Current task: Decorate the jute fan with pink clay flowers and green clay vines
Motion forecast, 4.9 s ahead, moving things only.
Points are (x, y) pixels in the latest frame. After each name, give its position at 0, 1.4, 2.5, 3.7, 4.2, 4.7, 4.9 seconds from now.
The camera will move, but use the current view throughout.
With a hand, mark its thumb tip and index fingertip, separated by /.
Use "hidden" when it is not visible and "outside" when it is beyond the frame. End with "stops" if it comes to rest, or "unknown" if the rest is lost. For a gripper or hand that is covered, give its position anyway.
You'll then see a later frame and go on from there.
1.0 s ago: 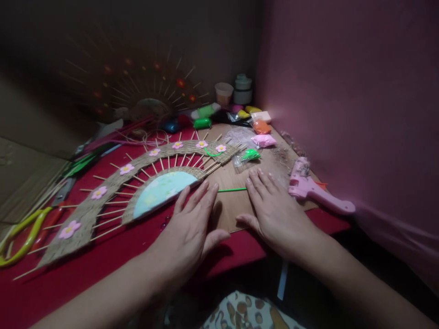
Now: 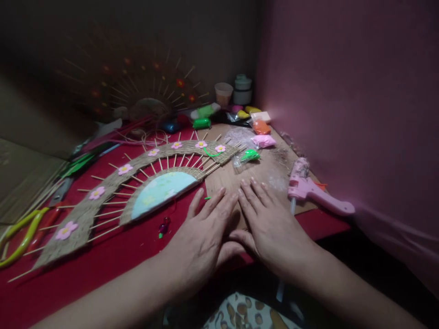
thin green clay strand: (230, 196) (232, 187) (225, 191) (221, 194) (222, 198) (230, 192) (232, 191)
left hand: (244, 238)/(236, 191) (216, 200)/(209, 167) (198, 185)/(191, 157) (218, 211)/(213, 179) (203, 196)/(203, 169) (211, 209)/(218, 184) (220, 218)/(221, 189)
right hand: (228, 225)/(238, 184) (243, 213)/(256, 175) (223, 221)/(237, 179) (223, 228)/(234, 187) (227, 235)/(234, 191) (238, 224)/(249, 184) (235, 223)/(249, 184)

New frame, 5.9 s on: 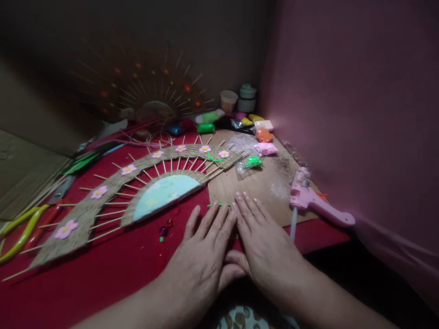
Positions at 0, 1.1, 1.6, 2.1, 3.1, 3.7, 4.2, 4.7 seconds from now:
thin green clay strand: (230, 207) (236, 201) (236, 200) (238, 193) (199, 190) (176, 150) (179, 153) (182, 156)
left hand: (245, 264)/(237, 211) (206, 204)/(206, 203) (213, 202)/(217, 203) (227, 186)/(231, 189) (173, 159)/(189, 162) (146, 134)/(158, 136) (154, 141)/(163, 142) (157, 142)/(168, 142)
right hand: (220, 250)/(230, 203) (263, 209)/(257, 190) (258, 211)/(252, 191) (248, 202)/(242, 199) (220, 198)/(218, 203) (201, 152)/(199, 155) (199, 150)/(197, 153) (200, 152)/(203, 155)

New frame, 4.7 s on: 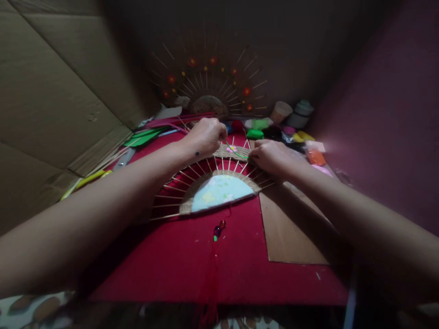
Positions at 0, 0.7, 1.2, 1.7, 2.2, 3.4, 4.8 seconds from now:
left hand: (219, 137)/(225, 139) (221, 140)/(227, 141) (222, 139)/(228, 141) (224, 140)/(228, 142) (225, 141)/(229, 142) (223, 142)/(228, 143) (218, 147)/(221, 148)
right hand: (254, 156)/(253, 160) (253, 157)/(250, 159) (253, 156)/(252, 161) (258, 157)/(251, 160) (256, 157)/(251, 161) (251, 156)/(242, 158) (235, 151)/(231, 152)

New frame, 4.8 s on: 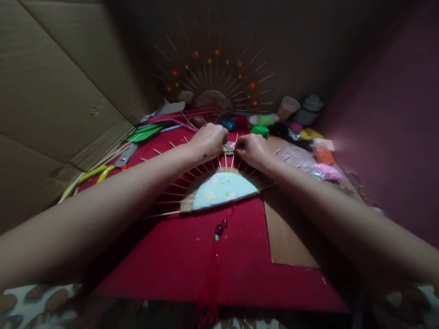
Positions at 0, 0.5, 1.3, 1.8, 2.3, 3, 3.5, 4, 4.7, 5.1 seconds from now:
left hand: (221, 143)/(224, 145) (218, 147)/(218, 149) (219, 145)/(217, 148) (219, 145)/(216, 148) (218, 145)/(217, 147) (215, 150)/(210, 150) (215, 150)/(211, 151) (215, 151)/(213, 151) stops
right hand: (239, 148)/(235, 149) (236, 147)/(235, 149) (239, 149)/(235, 149) (237, 149)/(234, 149) (238, 150)/(234, 151) (240, 148)/(234, 148) (225, 150)/(221, 154) (223, 151)/(219, 154) (228, 149)/(218, 151) (226, 148)/(217, 142)

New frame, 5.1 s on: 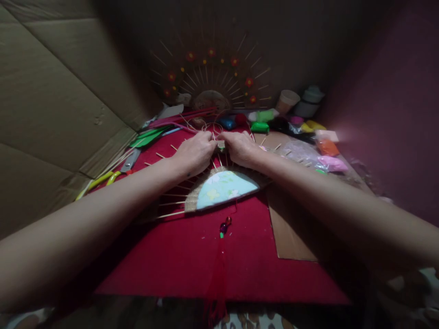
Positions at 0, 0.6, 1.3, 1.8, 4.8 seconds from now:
thin green clay strand: (222, 149) (229, 148) (230, 149) (229, 150) (250, 151)
left hand: (216, 150)/(216, 149) (217, 149)/(216, 154) (223, 151)/(228, 147) (220, 150)/(222, 151) (243, 153)/(243, 155)
right hand: (226, 146)/(217, 142) (249, 144)/(237, 137) (241, 149)/(225, 140) (233, 150)/(220, 144) (268, 163)/(255, 144)

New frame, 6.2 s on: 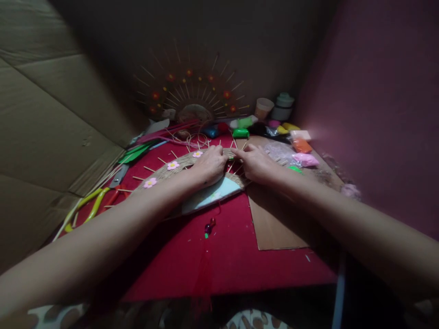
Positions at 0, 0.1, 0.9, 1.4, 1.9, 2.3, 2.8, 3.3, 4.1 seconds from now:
thin green clay strand: (231, 158) (231, 158) (228, 158) (226, 157) (220, 156) (214, 156) (207, 157) (207, 157) hidden
left hand: (229, 163)/(231, 163) (228, 162)/(230, 162) (229, 161)/(226, 165) (223, 158)/(222, 158) unknown
right hand: (241, 166)/(229, 150) (244, 162)/(231, 147) (238, 168)/(226, 153) (236, 167)/(224, 150) (230, 166)/(220, 152) (229, 163)/(218, 148) (225, 165)/(214, 149) (220, 163)/(207, 149) (211, 164)/(197, 151)

